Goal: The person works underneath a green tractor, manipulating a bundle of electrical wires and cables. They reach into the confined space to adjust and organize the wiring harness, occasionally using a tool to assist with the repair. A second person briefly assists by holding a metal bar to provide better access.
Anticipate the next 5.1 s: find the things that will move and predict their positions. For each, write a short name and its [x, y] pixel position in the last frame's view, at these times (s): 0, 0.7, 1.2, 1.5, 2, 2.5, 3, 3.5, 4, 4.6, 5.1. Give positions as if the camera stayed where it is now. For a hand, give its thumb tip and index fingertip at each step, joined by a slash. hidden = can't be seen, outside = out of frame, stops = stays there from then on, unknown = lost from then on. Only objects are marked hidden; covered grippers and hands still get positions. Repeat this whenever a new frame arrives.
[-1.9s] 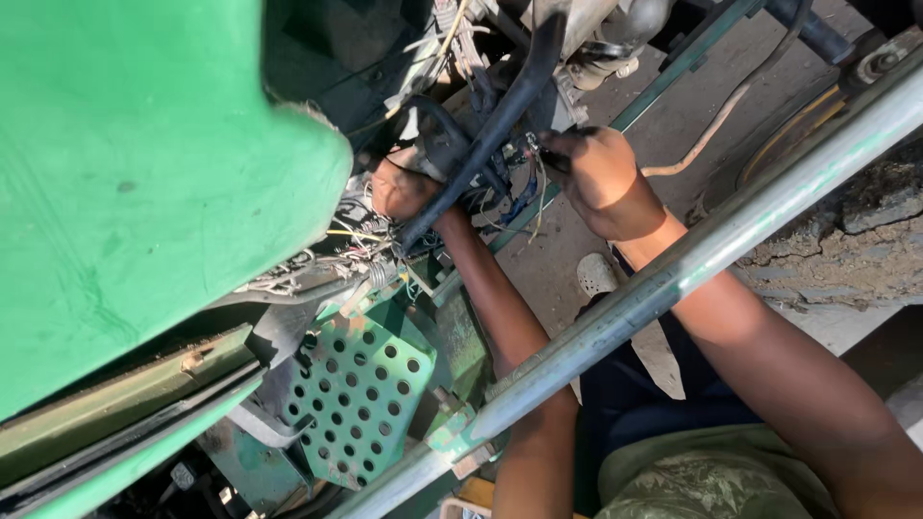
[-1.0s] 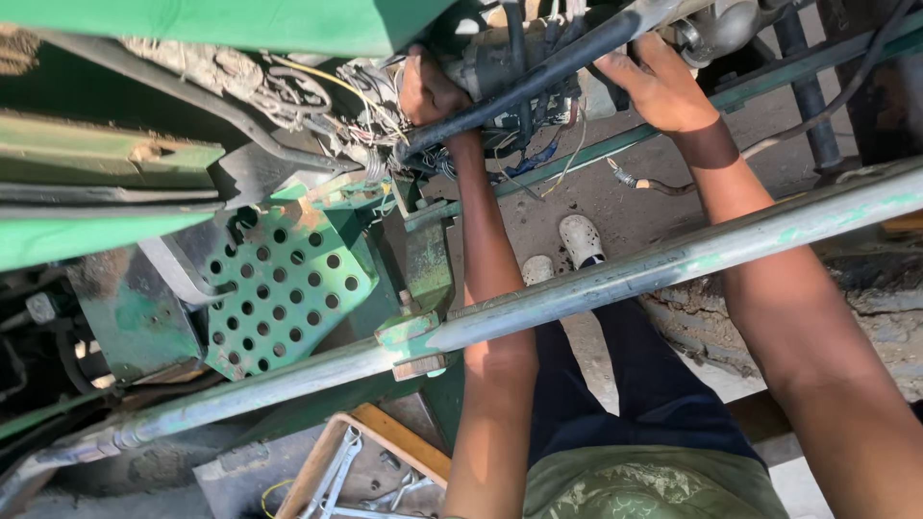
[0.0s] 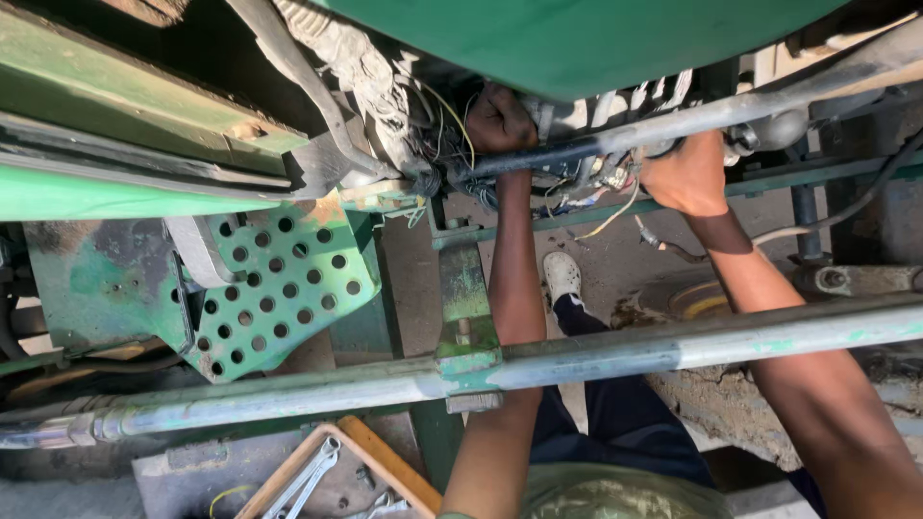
dark cylindrical starter motor: [591, 130] [590, 134] [596, 115] [611, 126] [604, 158] [587, 158] [605, 162] [651, 108] [612, 134] [610, 180] [609, 164]
left hand: [493, 73]/[513, 78] [490, 84]/[519, 103] [541, 132]/[512, 100] [519, 86]/[494, 85] [496, 105]/[487, 101] [490, 112]/[476, 108] [482, 153]/[466, 147] [512, 244]/[491, 235] [546, 205]/[511, 191] [514, 180]/[477, 186] [578, 228]/[523, 211]
right hand: [641, 143]/[650, 123] [643, 139]/[673, 125] [700, 196]/[716, 179] [656, 159]/[689, 171] [671, 109]/[641, 120] [630, 78]/[612, 98] [671, 116]/[664, 110] [744, 77]/[752, 64] [674, 122]/[690, 139] [680, 110]/[640, 121] [676, 110]/[695, 117]

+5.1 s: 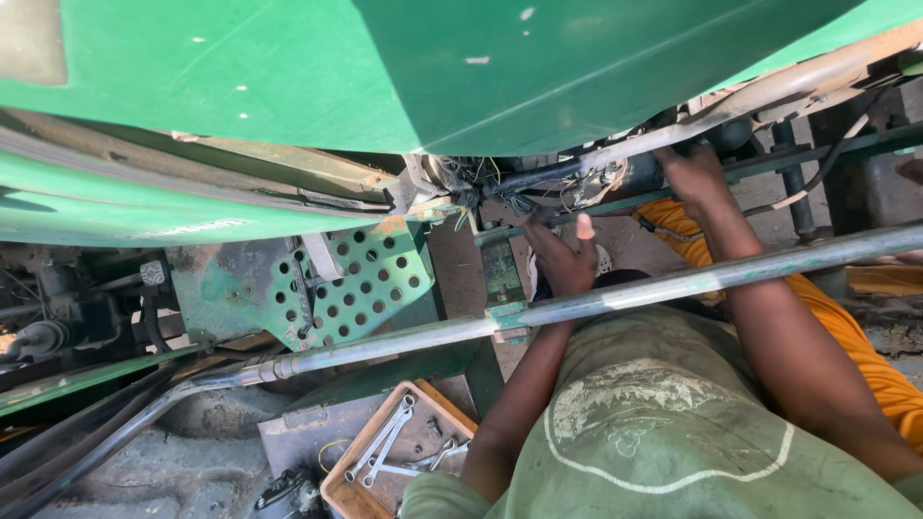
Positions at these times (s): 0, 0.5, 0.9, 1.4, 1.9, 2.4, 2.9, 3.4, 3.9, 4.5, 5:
dark cylindrical starter motor: [613, 174] [604, 164] [616, 168] [609, 166] [601, 206] [668, 176] [639, 188] [631, 176] [629, 183] [615, 182] [614, 146]
left hand: [591, 219]/[553, 211] [569, 175]/[548, 160] [560, 155]/[554, 133] [558, 159]/[553, 126] [567, 167]/[561, 151] [586, 171]/[578, 150] [587, 155]/[577, 130] [583, 155]/[572, 136] [569, 163]/[559, 139] [549, 173]/[536, 159] [540, 131]/[525, 130]
right hand: [653, 136]/[672, 138] [634, 142]/[650, 143] [655, 134]/[639, 135] [638, 151]/[629, 157] [620, 193]/[630, 176] [701, 157]/[714, 132] [672, 166]/[690, 141] [640, 169]/[667, 142] [657, 169]/[679, 150] [658, 156]/[655, 149] [671, 157]/[691, 155]

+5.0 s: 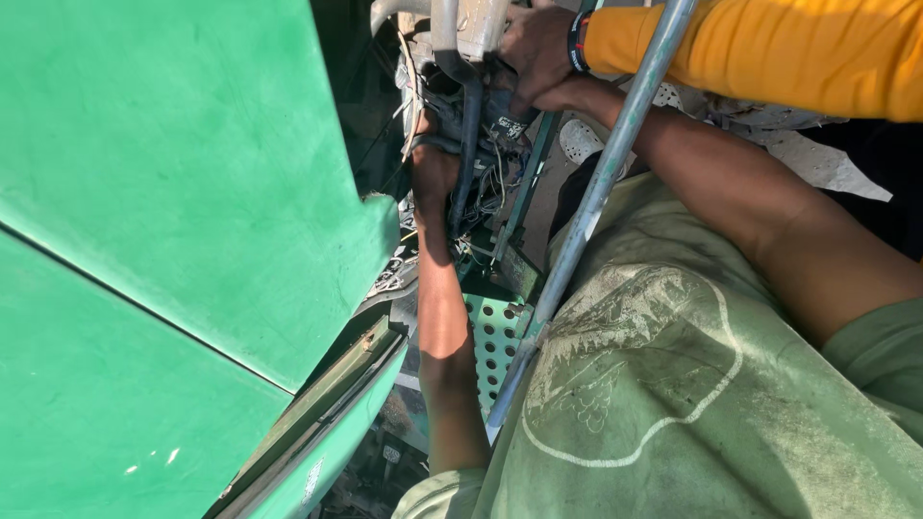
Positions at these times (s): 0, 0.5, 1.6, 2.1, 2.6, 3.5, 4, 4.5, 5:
dark cylindrical starter motor: [498, 118] [508, 127] [531, 115] [535, 133] [540, 123] [523, 125] [534, 132] [516, 134] [503, 107]
left hand: [456, 156]/[448, 164] [471, 155]/[454, 133] [503, 150]/[493, 148] [492, 166]/[482, 166] [490, 168]/[479, 166] [492, 169]/[480, 167] [494, 140]/[483, 142] [472, 153]/[466, 153] [457, 137]/[460, 136]
right hand: [520, 99]/[539, 72] [525, 120]/[525, 86] [546, 84]/[582, 66] [578, 130]/[584, 118] [579, 108]/[592, 105] [557, 137]/[553, 140] [557, 161]/[504, 150] [569, 152]/[521, 127] [559, 157]/[510, 103]

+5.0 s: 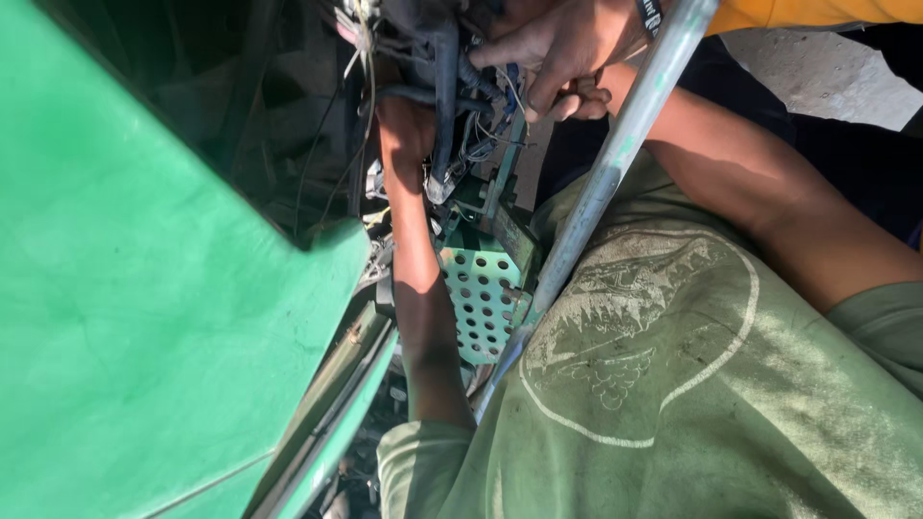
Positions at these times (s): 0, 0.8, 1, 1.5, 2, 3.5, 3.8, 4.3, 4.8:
dark cylindrical starter motor: [476, 61] [474, 78] [475, 81] [464, 75] [460, 81] [457, 69] [457, 94] [469, 68] [462, 93]
left hand: [427, 95]/[431, 93] [419, 120]/[430, 112] [424, 117]/[432, 106] [438, 128]/[426, 113] [430, 157]/[420, 134] [488, 116]/[472, 116] [486, 116]/[458, 113] [473, 119]/[472, 109] [486, 135]/[461, 143]
right hand: [538, 122]/[483, 58] [530, 70]/[530, 40] [528, 78]/[538, 49] [516, 64]/[527, 54] [505, 35]/[495, 11] [492, 13]/outside [477, 63]/[475, 35] [507, 18]/outside [508, 78]/[474, 48]

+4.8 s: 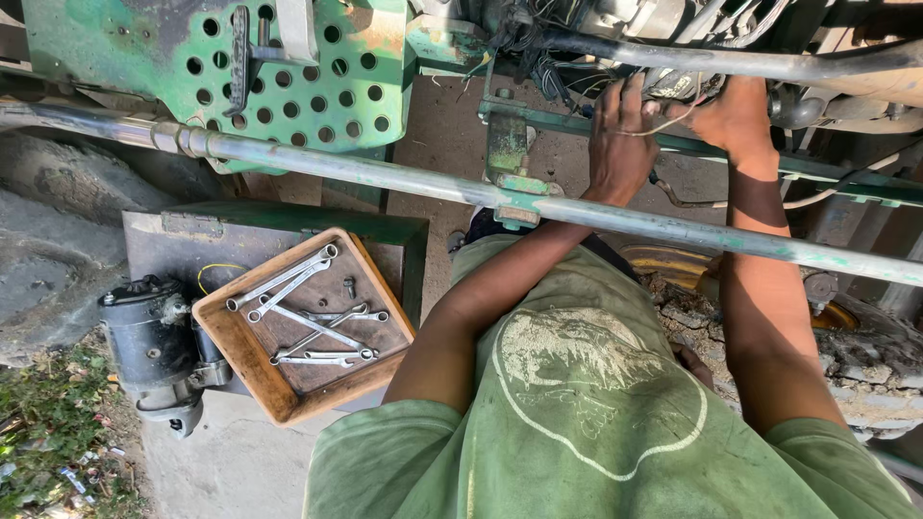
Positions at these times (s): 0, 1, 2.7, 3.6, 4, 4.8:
dark cylindrical starter motor: [678, 65] [657, 51] [697, 65] [659, 80] [676, 91] [748, 87]
left hand: [651, 107]/[636, 78] [627, 325]/[637, 286] [690, 24]/outside [601, 45]/[617, 17] [575, 59]/[582, 45] [686, 78]/[694, 63]
right hand: [671, 108]/[704, 67] [695, 120]/[714, 100] [845, 198]/[812, 195] [713, 152]/[721, 164] [750, 105]/[758, 93] [783, 64]/[784, 59]

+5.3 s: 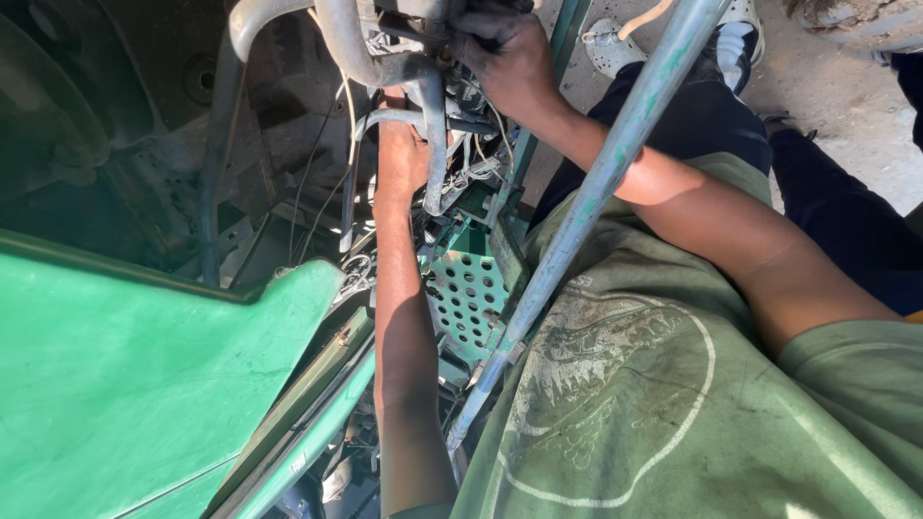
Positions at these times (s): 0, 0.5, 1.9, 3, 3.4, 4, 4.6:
dark cylindrical starter motor: [461, 65] [485, 61] [486, 66] [494, 84] [491, 92] [488, 86] [492, 84]
left hand: [447, 128]/[421, 92] [436, 107]/[421, 84] [454, 144]/[435, 125] [458, 139]/[451, 123] [445, 137]/[436, 114] [430, 88]/[412, 70] [432, 72]/[417, 53]
right hand: [447, 37]/[444, 32] [534, 3]/outside [528, 7]/[556, 12] [505, 108]/[493, 53] [534, 109]/[514, 21] [530, 108]/[489, 52] [529, 120]/[507, 46]

